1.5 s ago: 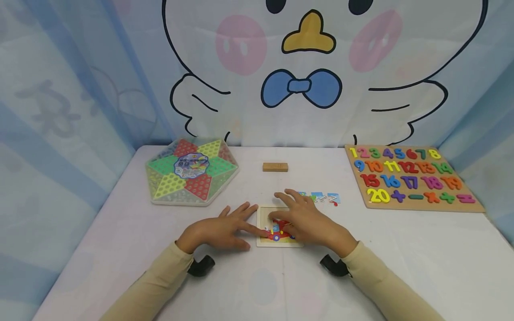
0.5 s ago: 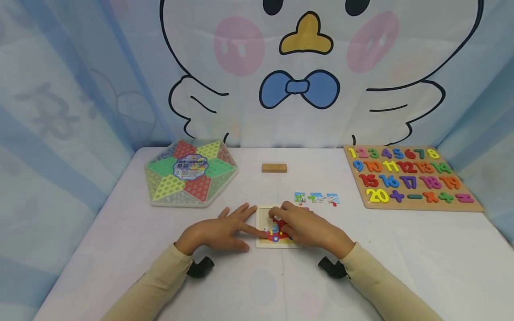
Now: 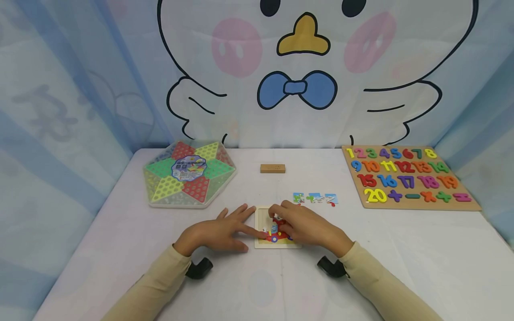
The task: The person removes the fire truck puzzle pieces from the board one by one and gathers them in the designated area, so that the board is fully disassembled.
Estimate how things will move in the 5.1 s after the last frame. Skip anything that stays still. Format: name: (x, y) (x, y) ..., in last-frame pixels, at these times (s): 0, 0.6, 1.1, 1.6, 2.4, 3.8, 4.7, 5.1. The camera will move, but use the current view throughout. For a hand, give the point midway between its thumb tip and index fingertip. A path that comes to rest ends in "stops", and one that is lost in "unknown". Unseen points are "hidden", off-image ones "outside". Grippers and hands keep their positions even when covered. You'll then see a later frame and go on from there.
red and blue fire truck center puzzle piece: (275, 226) (275, 227) (279, 223) (318, 210) (320, 215) (319, 215) (319, 214) hidden
right hand: (276, 223) (277, 222) (280, 220) (316, 208) (317, 210) (316, 205) (315, 202) (296, 208)

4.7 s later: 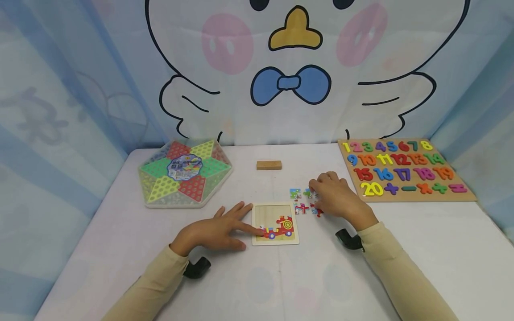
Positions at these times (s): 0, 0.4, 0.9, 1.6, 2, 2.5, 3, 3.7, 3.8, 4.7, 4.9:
red puzzle piece with yellow hose reel: (286, 223) (286, 223) (286, 223) (286, 223) (286, 222) (286, 222) (286, 223) (286, 222) (286, 222) (286, 219) (294, 211)
right hand: (312, 198) (293, 204) (284, 222) (284, 220) (284, 221) (284, 218) (285, 217) (283, 218) (284, 219) (286, 219) (295, 213)

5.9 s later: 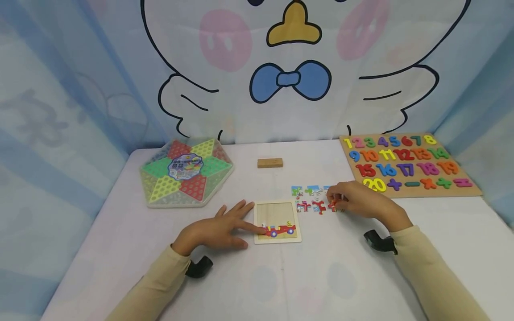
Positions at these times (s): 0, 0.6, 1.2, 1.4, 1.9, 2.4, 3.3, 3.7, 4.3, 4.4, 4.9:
right hand: (332, 205) (329, 203) (329, 202) (329, 202) (329, 199) (328, 204) (326, 188) (289, 204) (267, 232) stops

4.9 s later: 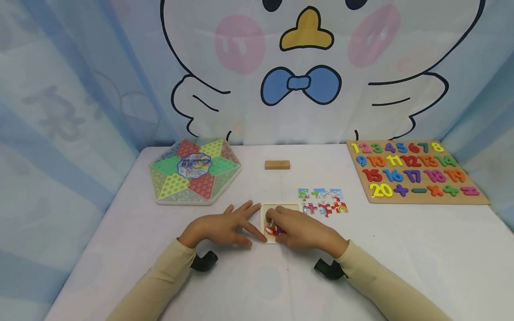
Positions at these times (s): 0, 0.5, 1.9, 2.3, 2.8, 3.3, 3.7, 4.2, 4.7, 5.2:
fire truck front bumper corner puzzle piece: (271, 230) (273, 228) (287, 213) (316, 213) (319, 228) (312, 225) stops
right hand: (274, 231) (276, 227) (288, 211) (316, 212) (319, 225) (310, 220) stops

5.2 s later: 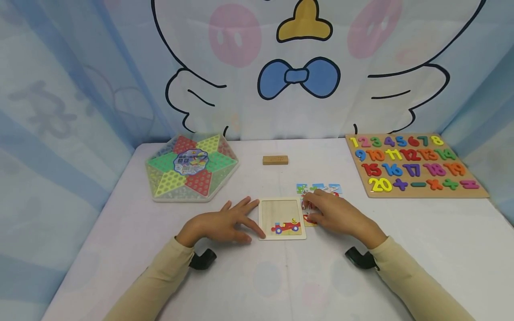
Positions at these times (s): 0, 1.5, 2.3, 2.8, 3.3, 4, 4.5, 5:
fire truck front wheel puzzle piece: (279, 230) (279, 230) (278, 230) (279, 230) (279, 229) (278, 230) (300, 207) (327, 213)
right hand: (307, 212) (278, 223) (281, 227) (280, 227) (280, 227) (279, 228) (302, 209) (328, 213)

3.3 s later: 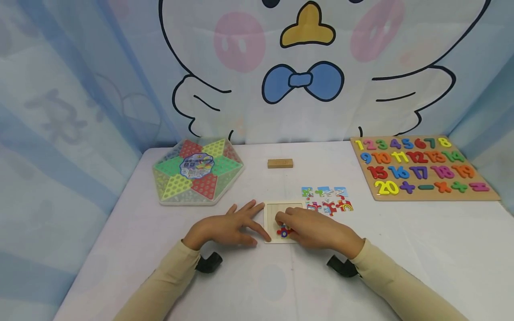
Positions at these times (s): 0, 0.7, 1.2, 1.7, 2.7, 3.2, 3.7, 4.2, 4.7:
fire truck front wheel puzzle piece: (284, 233) (283, 233) (306, 211) (332, 216) (330, 224) stops
right hand: (286, 230) (284, 231) (307, 212) (334, 216) (328, 221) (328, 220) (328, 221) (327, 220) (325, 217)

